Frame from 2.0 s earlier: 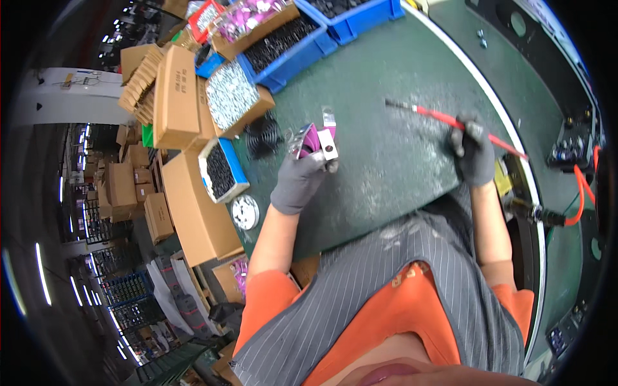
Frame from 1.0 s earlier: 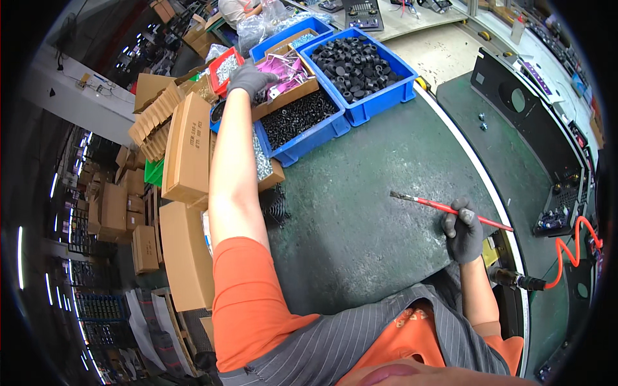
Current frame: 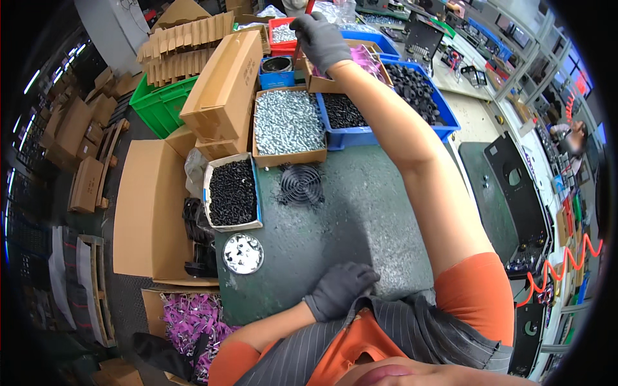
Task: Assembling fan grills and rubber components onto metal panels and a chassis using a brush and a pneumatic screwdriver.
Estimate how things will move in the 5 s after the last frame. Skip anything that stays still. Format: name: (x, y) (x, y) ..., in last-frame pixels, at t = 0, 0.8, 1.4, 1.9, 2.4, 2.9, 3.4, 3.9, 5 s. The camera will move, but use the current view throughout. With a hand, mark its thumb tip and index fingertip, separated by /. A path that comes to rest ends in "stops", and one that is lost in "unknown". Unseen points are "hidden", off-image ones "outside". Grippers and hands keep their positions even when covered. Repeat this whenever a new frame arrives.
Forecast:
red-handled brush: (309, 10) (295, 36) (285, 57) stops
clear plastic bag of fan grills: (198, 218) (198, 218) (198, 218) (198, 218) (198, 218) (198, 218) (219, 230) (206, 231) (200, 224)
left hand: (369, 287)/(377, 275) (361, 294)/(368, 275) (291, 192)/(303, 148) (324, 206)/(331, 165) (312, 191)/(305, 165) (196, 242)/(192, 238) (222, 196)/(196, 196) (181, 213)/(172, 208) (176, 209)/(179, 200)
right hand: (302, 31)/(297, 24) (471, 209)/(474, 192) (515, 309)/(517, 302) (512, 306)/(513, 299) (488, 308)/(493, 287) (416, 269)/(418, 258) (420, 262)/(422, 254) stops

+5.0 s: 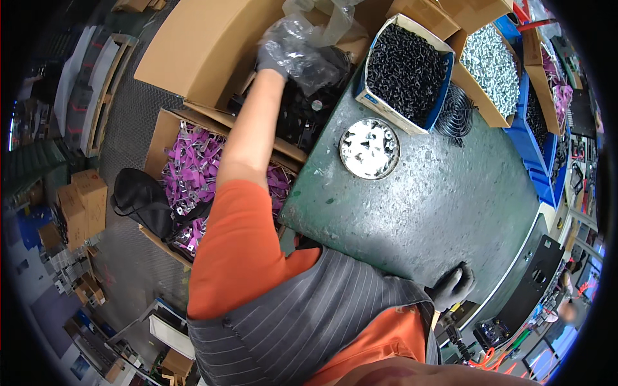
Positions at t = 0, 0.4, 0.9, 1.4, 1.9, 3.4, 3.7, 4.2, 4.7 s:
clear plastic bag of fan grills: (307, 58) (297, 66) (304, 60) (297, 66) (297, 63) (290, 47) (288, 45) (295, 48) (295, 36)
left hand: (283, 26)/(293, 19) (227, 64)/(224, 56) (312, 52)/(303, 49) (321, 62)/(311, 43) (330, 66)/(319, 41) (306, 42)/(306, 28) (304, 41)/(302, 27) (305, 38)/(301, 33) (300, 20)/(300, 17)

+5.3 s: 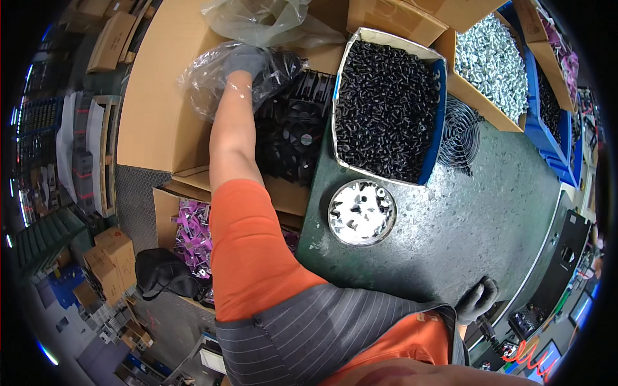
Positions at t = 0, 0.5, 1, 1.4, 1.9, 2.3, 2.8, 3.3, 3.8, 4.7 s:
clear plastic bag of fan grills: (246, 75) (246, 68) (249, 75) (247, 72) (249, 90) (245, 89) (263, 125) (266, 125) (267, 180) (267, 180)
bunch of black wire fan grills: hidden hidden hidden hidden hidden hidden hidden hidden (216, 203) (451, 246)
left hand: (264, 50)/(255, 48) (253, 40)/(250, 37) (248, 77)/(251, 59) (249, 56)/(245, 51) (260, 65)/(261, 58) (264, 65)/(259, 62) (279, 104)/(276, 83) (261, 118)/(253, 105) (211, 200)/(216, 194) (439, 251)/(454, 232)
right hand: (484, 287)/(488, 280) (484, 287)/(487, 281) (484, 288)/(488, 281) (483, 289)/(488, 282) (483, 287)/(486, 281) (481, 286)/(484, 281) (482, 282)/(486, 275) (479, 277)/(485, 270) (479, 275)/(485, 268) (452, 249)/(469, 231)

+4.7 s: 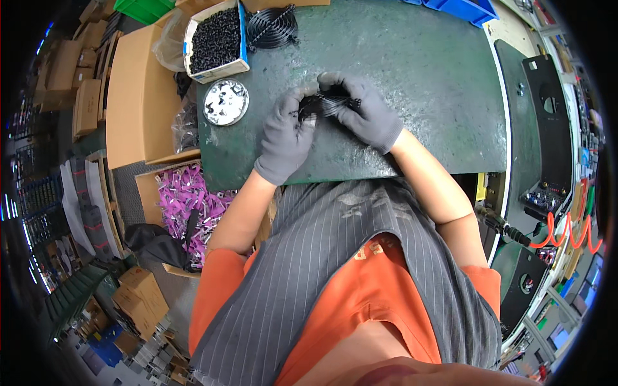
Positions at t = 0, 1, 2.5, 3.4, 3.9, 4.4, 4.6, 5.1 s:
bunch of black wire fan grills: (324, 103) (318, 106) (370, 91) (311, 113) (309, 93) (279, 20) (278, 21) (274, 23)
left hand: (316, 112)/(313, 88) (298, 108)/(303, 96) (239, 102)/(229, 93) (282, 154)/(289, 130) (287, 153)/(294, 121) (289, 160)/(297, 141) (291, 161)/(300, 145) (421, 140)/(429, 128)
right hand: (336, 109)/(328, 80) (355, 89)/(337, 86) (390, 73)/(378, 66) (328, 116)/(341, 88) (324, 76)/(319, 69) (296, 6)/(310, 4) (361, 22)/(369, 16) (563, 264)/(564, 258)

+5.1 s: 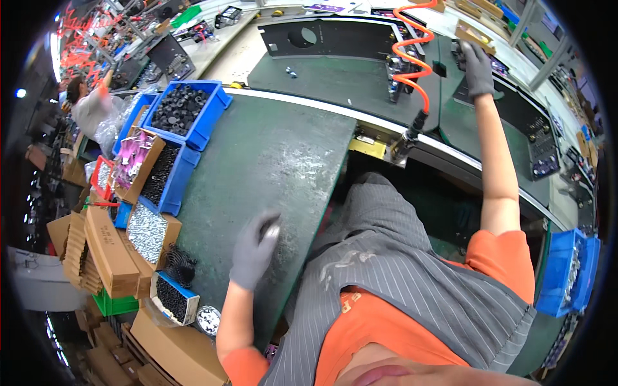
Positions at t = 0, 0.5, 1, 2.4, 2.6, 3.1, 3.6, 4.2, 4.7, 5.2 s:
black metal chassis panel: (348, 41) (342, 36) (345, 40) (280, 195) (278, 195) (283, 183) (276, 160) (276, 161) (271, 160) (271, 160)
black metal chassis panel: hidden hidden hidden hidden hidden (260, 230) (257, 225) (252, 217) stops
small silver metal fittings: (292, 72) (289, 77) hidden (361, 83) stops
left hand: (278, 228)/(276, 213) (296, 81)/(278, 70) (349, 86)/(345, 79) (254, 228)/(254, 194) (264, 219)/(263, 195) (262, 250)/(259, 237) (324, 267)/(293, 243) (286, 243)/(256, 223) (281, 240)/(261, 221) (283, 240)/(265, 221)
right hand: (466, 44)/(461, 41) (387, 22)/(390, 13) (387, 28)/(381, 25) (396, 135)/(374, 137) (360, 176)/(341, 165) (358, 145)/(340, 141) (332, 141)/(327, 129) (289, 137)/(284, 118) (184, 123)/(180, 102) (169, 126)/(162, 118)

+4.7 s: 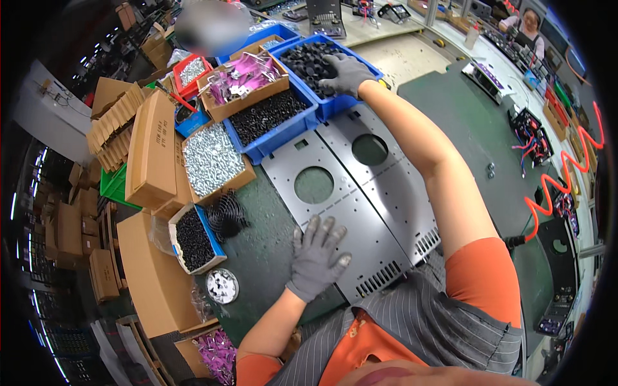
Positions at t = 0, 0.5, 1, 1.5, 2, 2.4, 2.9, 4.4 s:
handful of black rubber feet: hidden hidden hidden (329, 67) (359, 119) (361, 217) (368, 220) (358, 220)
left hand: (349, 257)/(343, 229) (353, 260)/(348, 232) (355, 258)/(349, 230) (353, 256)/(348, 228) (354, 255)/(350, 227) (353, 246)/(327, 204) (369, 234)/(363, 200) (318, 231)/(310, 215)
right hand: (322, 81)/(328, 58) (299, 71)/(295, 59) (317, 75)/(314, 64) (323, 63)/(319, 56) (357, 112)/(343, 100) (367, 226)/(346, 203) (399, 223)/(399, 191) (357, 68)/(345, 71)

